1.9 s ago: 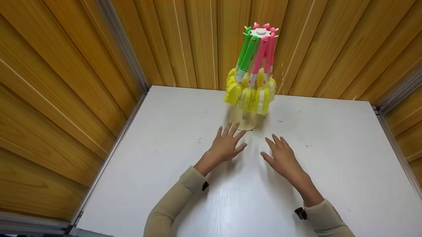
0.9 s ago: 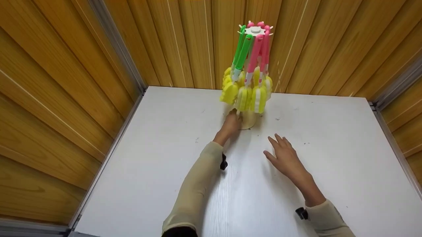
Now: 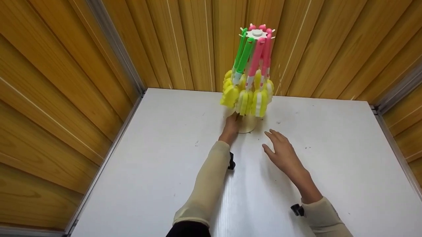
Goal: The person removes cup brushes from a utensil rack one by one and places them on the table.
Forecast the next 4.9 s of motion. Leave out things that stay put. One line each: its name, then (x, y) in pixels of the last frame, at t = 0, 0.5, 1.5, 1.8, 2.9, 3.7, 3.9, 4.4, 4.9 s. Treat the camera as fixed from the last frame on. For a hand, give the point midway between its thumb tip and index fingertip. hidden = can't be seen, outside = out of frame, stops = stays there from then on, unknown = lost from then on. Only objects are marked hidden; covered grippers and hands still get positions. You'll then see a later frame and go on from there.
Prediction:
pink-handled yellow sponge brush: (263, 78) (263, 78) (263, 77) (263, 76) (268, 75) (276, 82) (278, 86) (280, 100) (279, 113)
right hand: (268, 141) (275, 115) (268, 74) (265, 72) (270, 70) (279, 77) (281, 81) (283, 94) (281, 106)

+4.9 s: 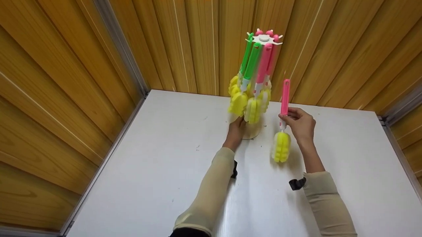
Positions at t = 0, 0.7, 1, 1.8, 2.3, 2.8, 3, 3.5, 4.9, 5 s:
pink-handled yellow sponge brush: (284, 120) (282, 127) (281, 129) (274, 130) (271, 133) stops
right hand: (286, 114) (288, 119) (286, 120) (279, 123) (275, 126) (276, 128) (276, 128) (284, 115) (270, 89) (268, 88)

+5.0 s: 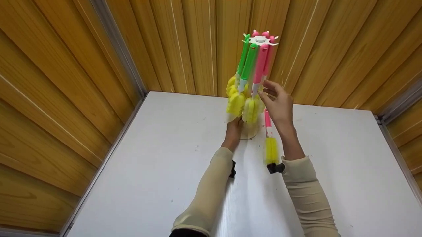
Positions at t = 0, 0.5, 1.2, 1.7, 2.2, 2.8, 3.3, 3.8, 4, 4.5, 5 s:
pink-handled yellow sponge brush: (256, 86) (256, 86) (256, 86) (258, 86) (259, 86) (259, 86) (260, 86) (262, 86) (264, 87) (269, 92) (277, 101)
right hand: (265, 89) (259, 82) (257, 81) (260, 81) (260, 82) (261, 80) (261, 81) (263, 82) (265, 82) (271, 88) (279, 96)

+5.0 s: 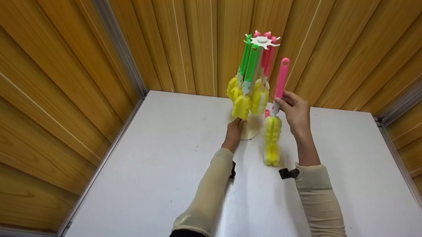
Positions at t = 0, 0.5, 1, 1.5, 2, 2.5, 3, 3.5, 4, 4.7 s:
pink-handled yellow sponge brush: (278, 102) (285, 110) (289, 118) (297, 125) (297, 130) (295, 130) (292, 129) (287, 131) (283, 133) (280, 134)
right hand: (280, 97) (289, 104) (294, 111) (302, 117) (303, 123) (300, 125) (296, 123) (292, 124) (287, 126) (285, 127)

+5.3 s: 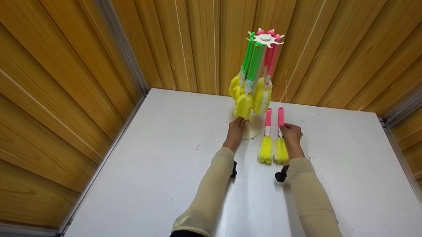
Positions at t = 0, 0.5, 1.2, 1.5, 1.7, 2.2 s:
right hand: (287, 127) (286, 126) (285, 106) (280, 94) (277, 86) (272, 73)

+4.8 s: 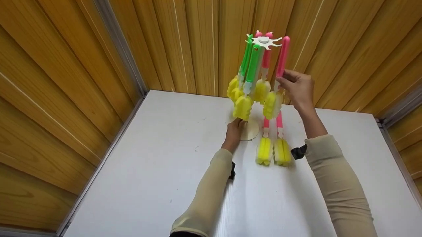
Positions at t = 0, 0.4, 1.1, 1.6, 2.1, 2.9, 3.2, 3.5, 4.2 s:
pink-handled yellow sponge brush: (278, 80) (280, 85) (284, 88) (287, 93) (293, 99) (301, 110) (301, 116) (301, 121) (301, 128)
right hand: (281, 76) (282, 80) (288, 82) (293, 89) (298, 95) (306, 104) (306, 110) (306, 114) (306, 121)

